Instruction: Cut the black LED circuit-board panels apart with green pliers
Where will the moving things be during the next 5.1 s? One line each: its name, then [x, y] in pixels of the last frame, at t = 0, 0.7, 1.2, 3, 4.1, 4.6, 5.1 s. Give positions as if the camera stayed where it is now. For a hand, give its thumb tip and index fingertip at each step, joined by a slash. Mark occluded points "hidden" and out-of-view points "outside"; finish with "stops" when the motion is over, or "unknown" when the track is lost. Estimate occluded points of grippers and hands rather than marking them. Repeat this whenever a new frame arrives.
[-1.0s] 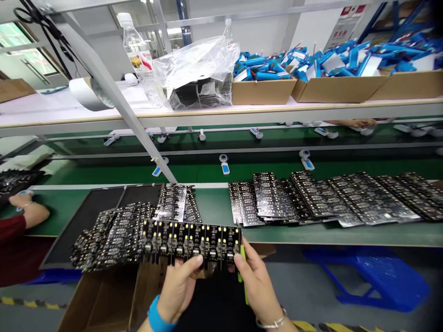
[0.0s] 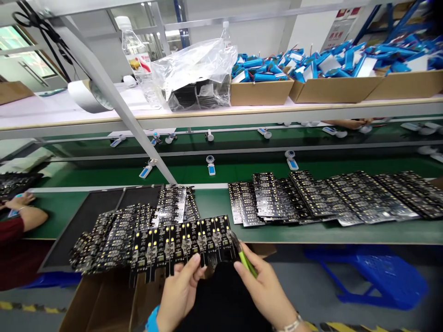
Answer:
green-handled pliers: [242, 255] [239, 264] [255, 275] [249, 255] [255, 270] [254, 269] [255, 280]
black LED circuit-board panel: [182, 246] [168, 244] [160, 243] [167, 212] stops
black LED circuit-board panel: hidden hidden hidden [206, 268] [204, 280] [205, 284] [202, 286]
right hand: [237, 261]/[237, 239] [239, 274]/[237, 252] [261, 282]/[256, 264] [248, 265]/[244, 241] [256, 280]/[251, 258] [253, 278]/[247, 257] [260, 289]/[253, 264]

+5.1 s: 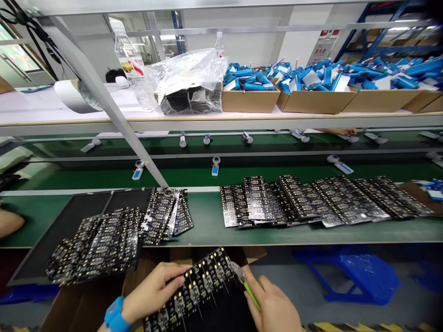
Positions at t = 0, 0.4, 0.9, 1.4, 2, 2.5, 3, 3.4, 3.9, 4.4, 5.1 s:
green-handled pliers: [244, 284] [246, 291] [250, 282] [237, 270] [239, 275] [238, 276] [236, 254] [238, 261] [238, 260] [238, 270] [241, 273]
black LED circuit-board panel: [191, 291] [190, 292] [176, 288] [169, 284] [171, 285] [155, 259] [180, 272] [182, 272] [180, 279] [177, 277] [177, 270]
left hand: [185, 280]/[196, 266] [185, 281]/[196, 268] [174, 275]/[180, 268] [156, 276]/[163, 265] [160, 279]/[169, 267] [149, 255]/[153, 250] [192, 274]/[205, 285] [194, 273]/[205, 284] [194, 280]/[206, 293] [192, 275]/[203, 282] [194, 265]/[200, 274]
right hand: [249, 292]/[243, 268] [253, 300]/[245, 276] [254, 291]/[248, 270] [238, 281]/[233, 252] [241, 287]/[234, 261] [241, 283]/[237, 260] [233, 264]/[235, 241] [237, 271]/[238, 247] [237, 273]/[236, 250] [235, 280]/[234, 256] [238, 282]/[234, 260]

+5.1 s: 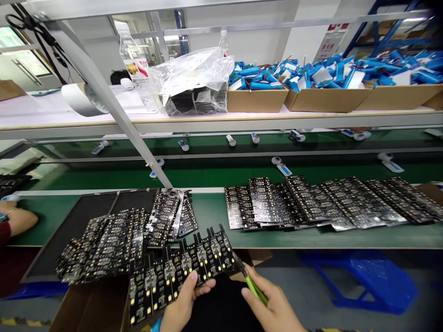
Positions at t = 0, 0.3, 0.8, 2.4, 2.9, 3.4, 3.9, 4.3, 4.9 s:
green-handled pliers: [248, 279] [246, 277] [255, 289] [270, 280] [256, 266] [259, 291] [261, 281] [251, 269] [253, 266]
black LED circuit-board panel: [181, 274] [181, 275] hidden [163, 215] stops
black LED circuit-board panel: hidden hidden [233, 209] [212, 220] [210, 277] [206, 293] [182, 261] [196, 259] [198, 265]
right hand: [244, 288]/[240, 265] [244, 289]/[241, 263] [261, 296]/[255, 277] [270, 286]/[267, 265] [257, 275]/[254, 252] [265, 302]/[257, 276] [264, 289]/[260, 269] [249, 279]/[247, 255] [250, 277]/[252, 253]

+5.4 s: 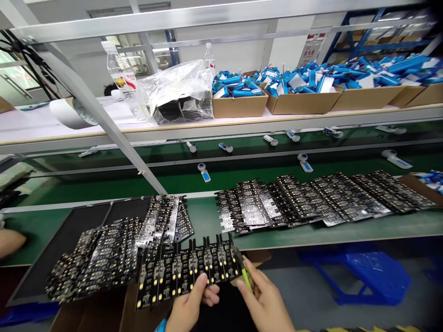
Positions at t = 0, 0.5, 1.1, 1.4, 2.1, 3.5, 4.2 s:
green-handled pliers: [243, 270] [243, 275] [261, 296] [266, 303] [274, 302] [252, 295] [249, 278]
black LED circuit-board panel: [189, 270] [183, 266] [160, 224] [157, 221] stops
black LED circuit-board panel: [224, 212] [224, 212] [224, 212] [224, 212] [206, 208] [200, 302] [160, 246]
left hand: [206, 274]/[217, 297] [201, 266]/[212, 281] [155, 221]/[150, 219] [193, 212]/[189, 207] [205, 207]/[202, 206] [190, 288]/[180, 299] [157, 253]/[153, 247]
right hand: [241, 281]/[241, 258] [243, 283]/[241, 261] [269, 308]/[260, 287] [273, 313]/[265, 290] [281, 313]/[274, 291] [255, 303]/[248, 277] [250, 285]/[247, 266]

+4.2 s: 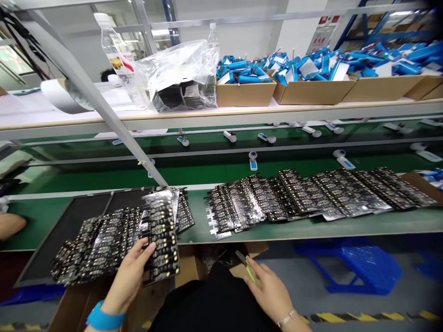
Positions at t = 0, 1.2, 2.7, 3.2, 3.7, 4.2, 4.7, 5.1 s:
green-handled pliers: [247, 267] [238, 254] [238, 266] [255, 280] [262, 288] [253, 274] [240, 254] [231, 264]
black LED circuit-board panel: [161, 236] [182, 247] [171, 249] [154, 214] stops
black LED circuit-board panel: hidden hidden [216, 210] [216, 210] [216, 210] [213, 205] [193, 273] [182, 290]
left hand: [157, 242]/[153, 236] [205, 258]/[200, 255] [198, 249]/[187, 251] [145, 217]/[140, 215] [219, 213]/[214, 210] [216, 205]/[212, 199] [177, 270]/[187, 247] [169, 290]/[181, 263]
right hand: [248, 274]/[246, 257] [233, 260]/[235, 239] [237, 273]/[238, 249] [260, 285]/[257, 271] [266, 293]/[261, 277] unknown

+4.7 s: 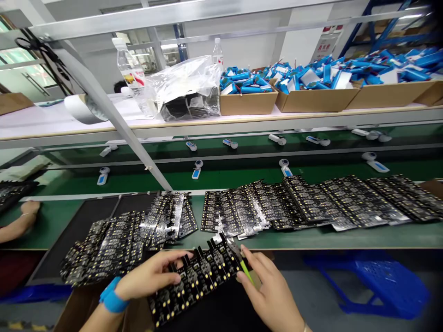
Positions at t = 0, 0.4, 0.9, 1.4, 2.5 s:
green-handled pliers: [242, 263] [233, 273] [241, 288] [248, 301] [232, 270]
black LED circuit-board panel: [195, 280] [184, 297] [185, 303] [187, 304] [186, 306]
left hand: [179, 276]/[190, 253] [170, 296]/[183, 269] [172, 301]/[184, 273] [175, 304]/[186, 273] [172, 306]/[185, 275]
right hand: [243, 273]/[242, 247] [235, 283]/[234, 257] [243, 299]/[238, 272] [252, 312]/[244, 286] [232, 279]/[230, 257]

